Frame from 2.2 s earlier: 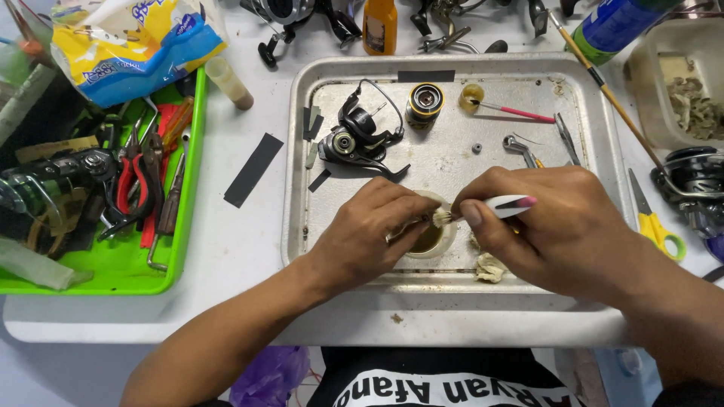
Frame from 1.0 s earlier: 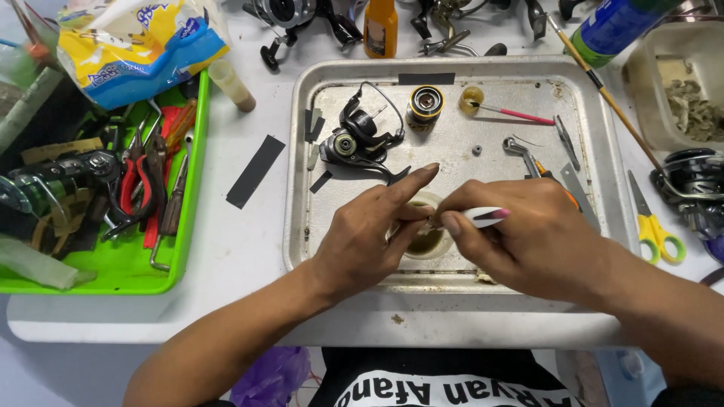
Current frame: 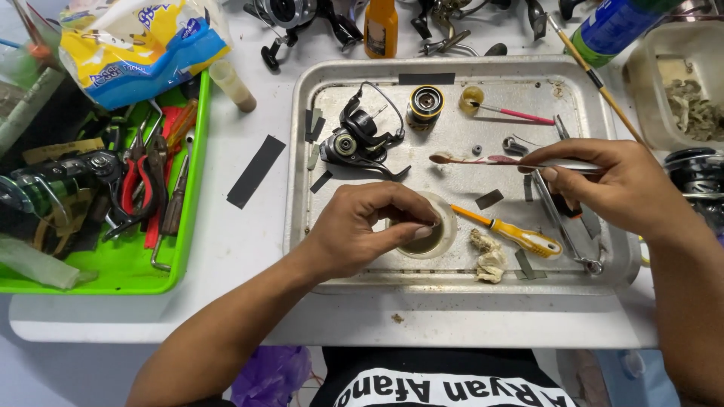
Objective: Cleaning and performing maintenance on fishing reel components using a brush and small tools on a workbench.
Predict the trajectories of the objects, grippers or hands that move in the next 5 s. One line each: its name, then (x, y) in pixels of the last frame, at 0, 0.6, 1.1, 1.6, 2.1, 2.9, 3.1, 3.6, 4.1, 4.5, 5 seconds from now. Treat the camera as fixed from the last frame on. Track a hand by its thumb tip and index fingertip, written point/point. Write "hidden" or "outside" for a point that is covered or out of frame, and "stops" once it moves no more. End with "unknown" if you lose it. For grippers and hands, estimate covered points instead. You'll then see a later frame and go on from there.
white and pink toothbrush: (518, 163) (496, 185) (476, 191) stops
crumpled stained tissue: (489, 258) (489, 258) (489, 258) (489, 258) (489, 258) (485, 257) (486, 260) (428, 218) (433, 232) (433, 230) (438, 245)
left hand: (424, 231)/(432, 217) (423, 226)/(432, 216) (429, 227)/(433, 220) (431, 236)/(442, 218) (432, 237)/(435, 230) (431, 226)/(433, 220) (430, 230)/(435, 220) (432, 229)/(436, 220) (442, 250)/(440, 216) (437, 246)/(432, 223) (442, 254)/(426, 249)
right hand: (546, 172)/(525, 163) (516, 205)/(515, 176) (441, 241)/(450, 211) (443, 238)/(436, 218) (445, 239)/(443, 212) (491, 272)/(484, 251) (497, 261)/(501, 259) (438, 241)/(439, 210) (454, 235)/(443, 221) (451, 241)/(450, 226) (445, 258)/(450, 249)

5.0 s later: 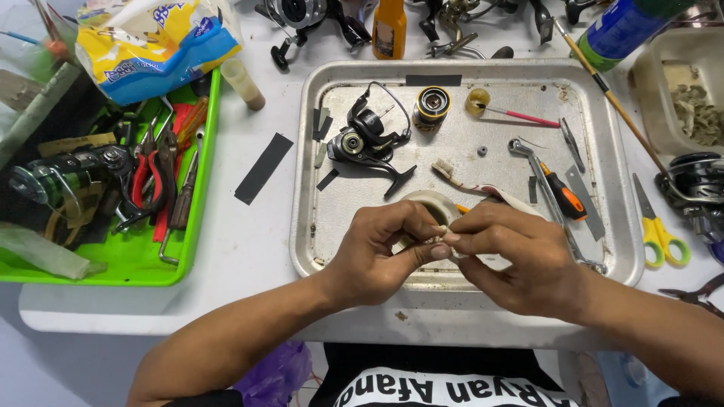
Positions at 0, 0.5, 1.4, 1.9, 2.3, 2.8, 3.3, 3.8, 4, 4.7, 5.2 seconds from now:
small metal reel part: (443, 226) (446, 225) hidden hidden hidden hidden (425, 203) (441, 214) (444, 219) (451, 233) (452, 224)
crumpled stained tissue: (448, 237) (448, 224) (451, 223) (449, 227) (457, 233) (468, 242) (498, 226) (483, 260) stops
small dark sandpaper piece: (492, 201) (492, 201) (492, 201) (492, 201) (492, 201) (492, 201) (492, 201) (490, 202) (490, 202) (497, 197) (461, 222)
left hand: (449, 251)/(433, 246) (439, 240)/(429, 220) (442, 236)/(437, 226) (438, 236)/(448, 231) (453, 239)/(454, 225) (445, 237)/(454, 221) (419, 209)/(421, 202) (434, 218)/(445, 207) (436, 222)/(450, 215) (445, 237)/(451, 229) (446, 231)/(449, 212)
right hand: (451, 255)/(457, 247) (469, 241)/(458, 216) (474, 234)/(475, 222) (463, 236)/(461, 224) (461, 238)/(458, 220) (469, 232)/(463, 219) (508, 235)/(499, 223) (501, 209)/(498, 204) (498, 201)/(507, 203) (497, 207)/(500, 200) (468, 231)/(475, 210)

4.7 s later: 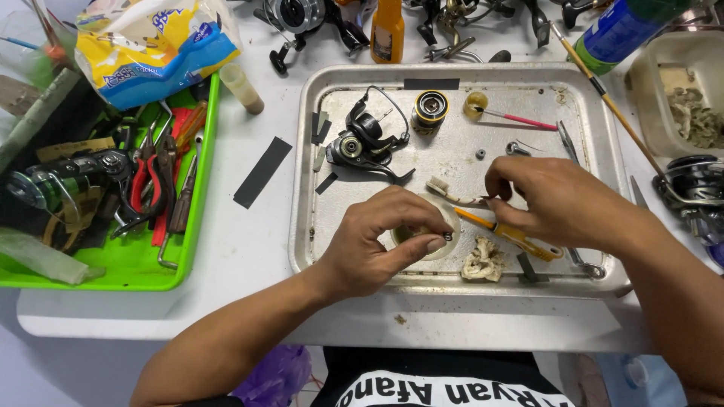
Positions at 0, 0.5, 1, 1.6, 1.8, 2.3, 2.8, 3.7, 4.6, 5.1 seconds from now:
small dark sandpaper piece: (493, 200) (457, 226) (454, 227) (458, 249) (457, 248) (454, 241) (446, 233) (451, 239) hidden hidden
left hand: (441, 241)/(448, 232) (443, 235)/(445, 216) (443, 235)/(444, 216) (449, 250)/(445, 235) (444, 250)/(444, 233) (446, 244)/(443, 233) (444, 248)/(443, 237) (429, 237)/(445, 230) stops
right hand: (494, 210)/(497, 203) (465, 235)/(472, 214) (461, 236)/(455, 226) (462, 255)/(464, 245) (466, 256)/(463, 243) (473, 250)/(458, 236) (459, 237)/(449, 227) (463, 249)/(456, 243) (465, 240)/(457, 234) (462, 240)/(456, 233)

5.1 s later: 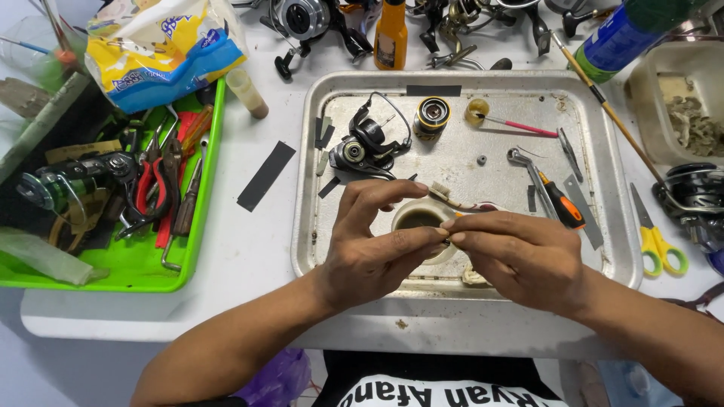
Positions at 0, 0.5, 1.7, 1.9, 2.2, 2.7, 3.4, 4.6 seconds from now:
small metal reel part: (447, 240) (447, 239) (446, 237) (446, 238) (446, 238) (425, 219) (442, 243) (444, 240)
small dark sandpaper piece: hidden hidden hidden hidden hidden (459, 227) (460, 247) (460, 242)
left hand: (438, 241)/(446, 231) (440, 239)/(446, 230) (439, 237)/(443, 229) (440, 237)/(441, 229) (442, 238)/(444, 230) (420, 223)/(427, 210) (436, 249)/(439, 236) (437, 243)/(439, 235)
right hand: (462, 244)/(456, 237) (467, 242)/(458, 237) (467, 242)/(456, 237) (468, 242)/(456, 238) (463, 240)/(452, 233) (466, 227)/(461, 214) (467, 255)/(474, 248) (472, 246)/(478, 239)

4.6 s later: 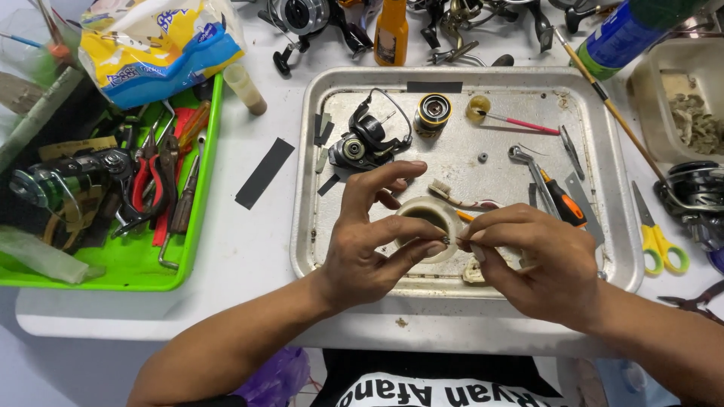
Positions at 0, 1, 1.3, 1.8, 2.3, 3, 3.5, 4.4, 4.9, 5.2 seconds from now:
small metal reel part: (446, 240) (448, 244) (448, 243) (445, 237) (445, 238) (446, 242) (445, 244) (450, 249) stops
small dark sandpaper piece: (462, 241) (454, 244) (454, 242) hidden hidden (455, 244) (454, 245) (456, 248) (460, 252) (459, 258)
right hand: (473, 245)/(480, 238) (455, 247)/(464, 237) (458, 250)/(458, 236) (459, 242)/(455, 233) (463, 244)/(459, 235) (462, 245)/(460, 232) (464, 247)/(458, 232) (455, 251)/(457, 240) (467, 251)/(468, 249) (471, 257)/(463, 249)

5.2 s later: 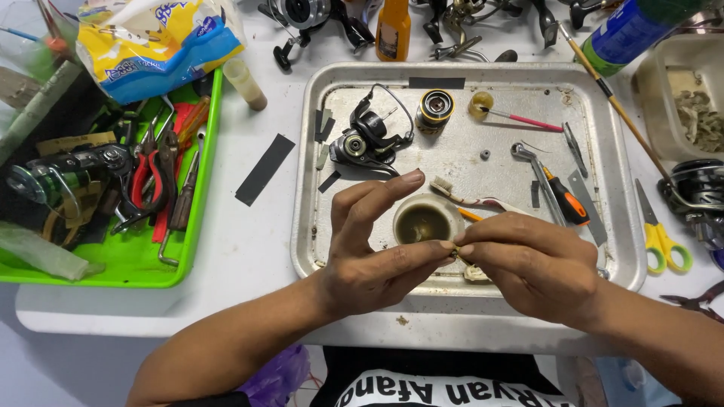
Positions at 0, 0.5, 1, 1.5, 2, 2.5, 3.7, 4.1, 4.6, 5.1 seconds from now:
small metal reel part: (454, 253) (450, 249) (450, 247) (453, 247) (453, 248) (446, 233) (447, 241) stops
small dark sandpaper piece: (462, 257) (459, 256) (462, 256) (461, 249) (464, 245) (471, 215) (455, 240) stops
left hand: (450, 251)/(452, 243) (446, 248)/(448, 238) (446, 246)/(446, 236) (454, 252)/(446, 238) (450, 250)/(447, 238) (441, 239)/(443, 227) (448, 250)/(446, 241) (454, 253)/(445, 243) (447, 250)/(442, 242) (444, 249)/(443, 242)
right hand: (473, 256)/(466, 248) (471, 257)/(464, 248) (477, 255)/(463, 246) (464, 255)/(466, 241) (469, 254)/(468, 235) (499, 234)/(482, 220) (462, 246)/(462, 234) (456, 251)/(461, 239) stops

